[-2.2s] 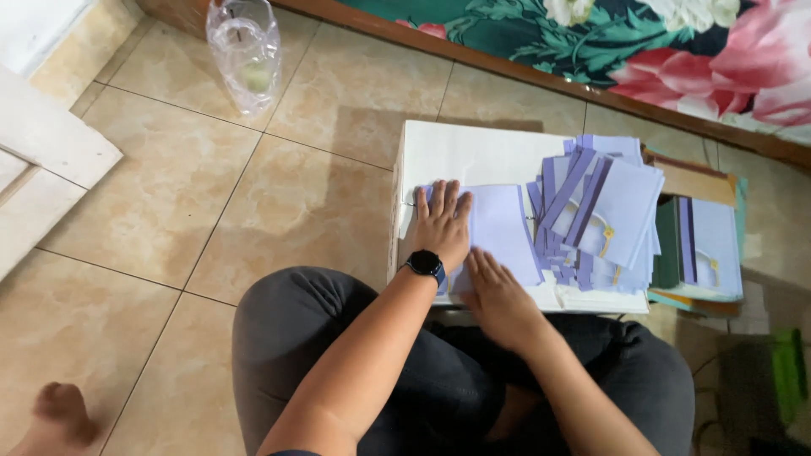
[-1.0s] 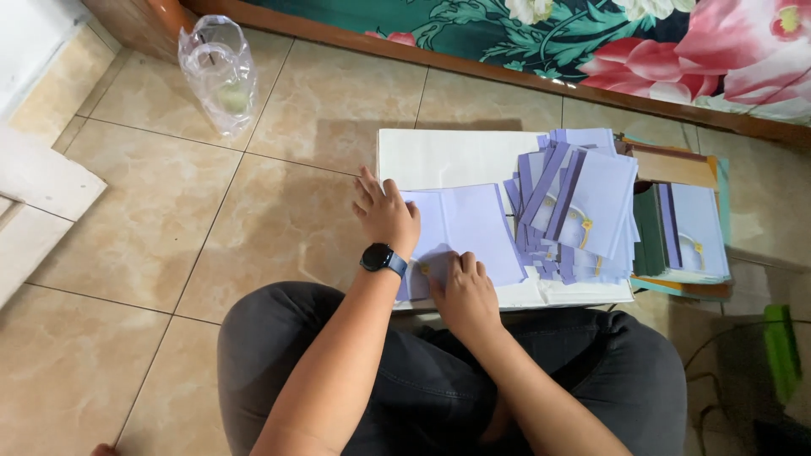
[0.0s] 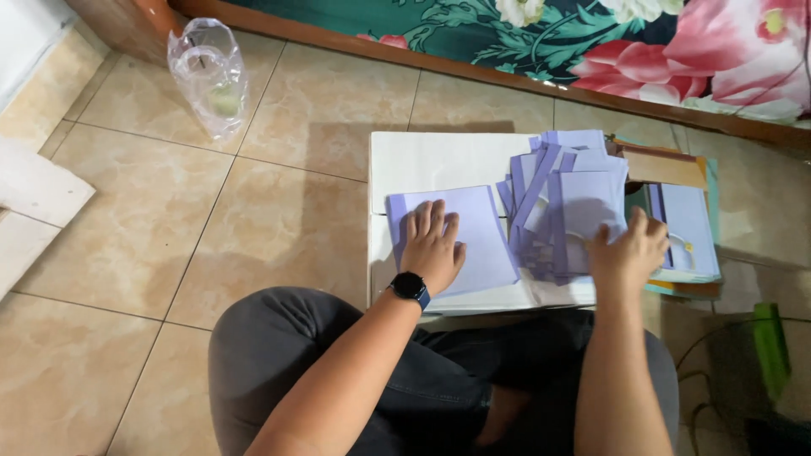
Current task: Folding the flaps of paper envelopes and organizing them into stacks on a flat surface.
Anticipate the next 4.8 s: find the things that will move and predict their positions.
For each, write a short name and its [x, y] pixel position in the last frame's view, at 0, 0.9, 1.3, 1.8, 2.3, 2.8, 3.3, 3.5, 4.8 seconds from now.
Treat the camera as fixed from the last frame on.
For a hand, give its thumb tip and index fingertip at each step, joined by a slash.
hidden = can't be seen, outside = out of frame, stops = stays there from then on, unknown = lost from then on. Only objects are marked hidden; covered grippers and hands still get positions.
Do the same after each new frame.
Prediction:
lavender envelope with gold ring print: [454, 241] [453, 241] [438, 239] [432, 244] [434, 244] [432, 248] [429, 242] [429, 245] [564, 202]
left hand: [461, 246]/[451, 217] [456, 240]/[447, 212] [421, 184]/[431, 203] [438, 227]/[436, 199] [438, 225]/[432, 198] [432, 227]/[427, 197] [434, 224]/[429, 194] [432, 225]/[427, 195] [463, 248]/[451, 214]
right hand: [605, 230]/[635, 212] [503, 240]/[502, 230] [456, 270]/[447, 252] [453, 277]/[446, 265] [456, 243]/[440, 213] [465, 306]/[454, 269] [481, 272]/[477, 259] [453, 276]/[466, 257] [483, 260]/[507, 243]

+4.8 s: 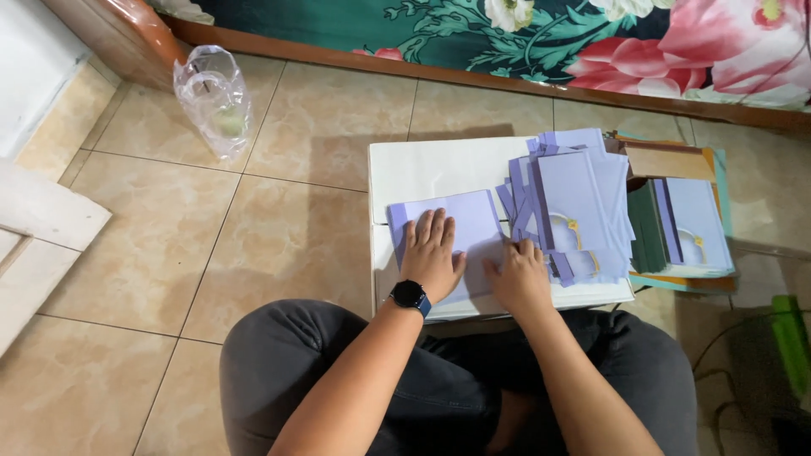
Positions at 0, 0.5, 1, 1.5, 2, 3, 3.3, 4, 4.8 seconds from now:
lavender envelope with gold ring print: [451, 246] [454, 248] [428, 247] [430, 249] [430, 251] [428, 249] [427, 248] [439, 245] [553, 227]
left hand: [462, 254]/[450, 220] [460, 256]/[452, 227] [433, 236]/[428, 206] [429, 236]/[431, 205] [430, 234]/[426, 205] [431, 226]/[414, 197] [414, 219]/[398, 197] [416, 200]/[418, 195] [460, 252]/[447, 221]
right hand: [484, 266]/[508, 248] [496, 256]/[497, 243] [441, 286]/[438, 265] [443, 234]/[433, 201] [460, 301]/[460, 299] [452, 264]/[464, 253] [443, 270]/[453, 253] [471, 253]/[467, 251] [483, 258]/[503, 241]

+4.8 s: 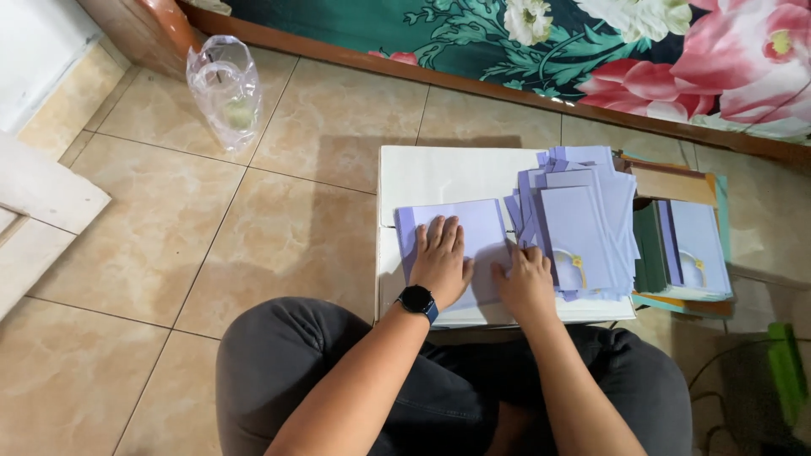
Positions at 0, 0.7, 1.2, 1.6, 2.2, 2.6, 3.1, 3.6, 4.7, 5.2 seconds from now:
lavender envelope with gold ring print: [456, 255] [460, 252] [457, 253] [454, 250] [444, 254] [439, 258] [435, 258] [439, 259] [440, 265] [553, 232]
left hand: [471, 261]/[459, 228] [465, 254]/[458, 228] [467, 256]/[459, 232] [464, 223]/[459, 230] [464, 225]/[454, 238] [433, 228]/[413, 187] [444, 239]/[441, 210] [442, 242]/[440, 212] [436, 224]/[438, 218] [455, 226]/[451, 204]
right hand: [492, 268]/[513, 252] [513, 256]/[518, 239] [504, 256]/[514, 237] [487, 265]/[487, 235] [474, 270]/[468, 242] [460, 294]/[455, 271] [452, 245]/[448, 213] [459, 287]/[469, 283] [444, 299]/[473, 256] [578, 249]/[589, 233]

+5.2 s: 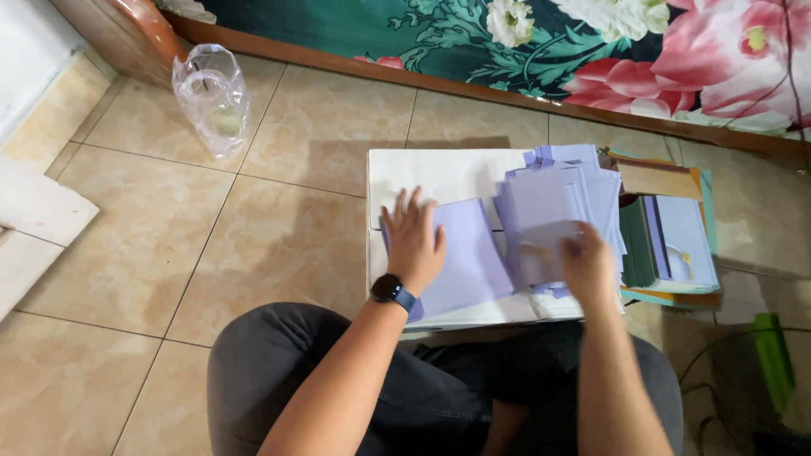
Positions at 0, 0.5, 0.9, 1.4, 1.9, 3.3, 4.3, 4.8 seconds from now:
lavender envelope with gold ring print: [539, 228] [576, 233] [576, 233] [576, 233] [576, 233] [576, 233] hidden hidden
lavender envelope with gold ring print: [450, 257] [450, 257] [447, 257] [427, 259] [425, 258] [432, 258] [587, 226] [561, 224]
left hand: [441, 227]/[436, 205] [460, 261]/[440, 229] [452, 257]/[446, 233] [431, 231]/[433, 204] [431, 241]/[426, 212] [420, 219]/[421, 201] [462, 254]/[452, 225] [463, 256]/[453, 228]
right hand: [564, 243]/[574, 227] [483, 265]/[503, 256] [493, 258]/[498, 242] [444, 296]/[437, 279] [438, 245]/[428, 215] [456, 276]/[463, 260] [602, 249]/[642, 220] [488, 270]/[505, 248]

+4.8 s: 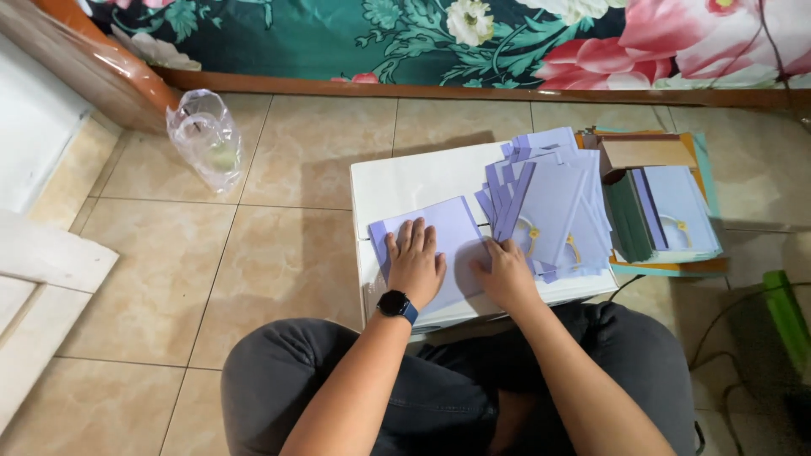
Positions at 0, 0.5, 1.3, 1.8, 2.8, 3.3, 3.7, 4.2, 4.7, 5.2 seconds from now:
lavender envelope with gold ring print: [431, 256] [433, 256] [410, 260] [414, 261] [414, 258] [416, 262] [416, 263] [438, 227] [557, 201] [528, 202]
left hand: [442, 256]/[431, 229] [441, 253]/[431, 230] [408, 235]/[405, 207] [409, 244]/[405, 216] [402, 245]/[401, 216] [411, 245]/[405, 216] [413, 242]/[408, 213] [408, 233]/[404, 203] [433, 253]/[424, 225] [433, 251]/[421, 223]
right hand: [471, 266]/[487, 242] [478, 261]/[485, 234] [406, 313]/[412, 282] [428, 267]/[419, 232] [418, 246]/[406, 213] [445, 298]/[442, 286] [434, 282]/[448, 257] [481, 254]/[476, 230] [567, 238]/[604, 211] [463, 262]/[481, 238]

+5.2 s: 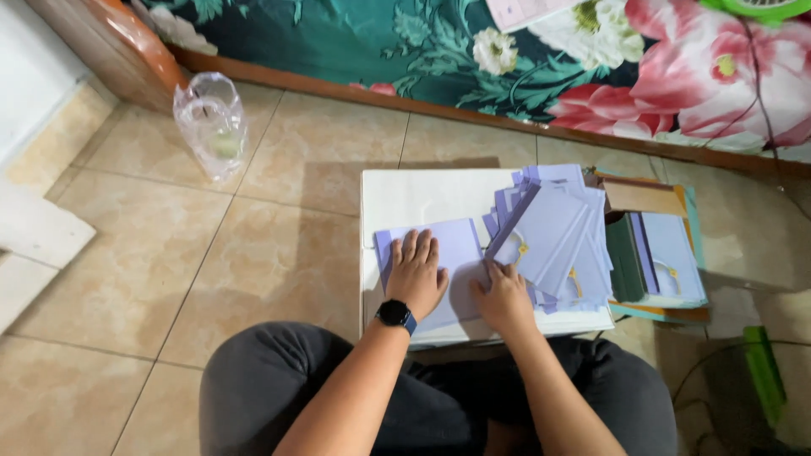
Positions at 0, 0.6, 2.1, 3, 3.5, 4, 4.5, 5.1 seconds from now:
lavender envelope with gold ring print: [433, 275] [436, 276] [412, 279] [417, 280] [418, 281] [428, 263] [466, 236] [556, 233]
left hand: [444, 270]/[433, 242] [438, 266]/[432, 241] [412, 258]/[411, 231] [419, 258]/[415, 230] [420, 257]/[403, 227] [447, 243]/[425, 217] [447, 244]/[442, 266] [448, 277]/[434, 245]
right hand: [470, 284]/[488, 263] [484, 281]/[486, 256] [429, 262]/[417, 229] [440, 304]/[452, 281] [448, 313]/[457, 295] [459, 294]/[461, 271] [515, 272]/[509, 263] [543, 267]/[575, 247]

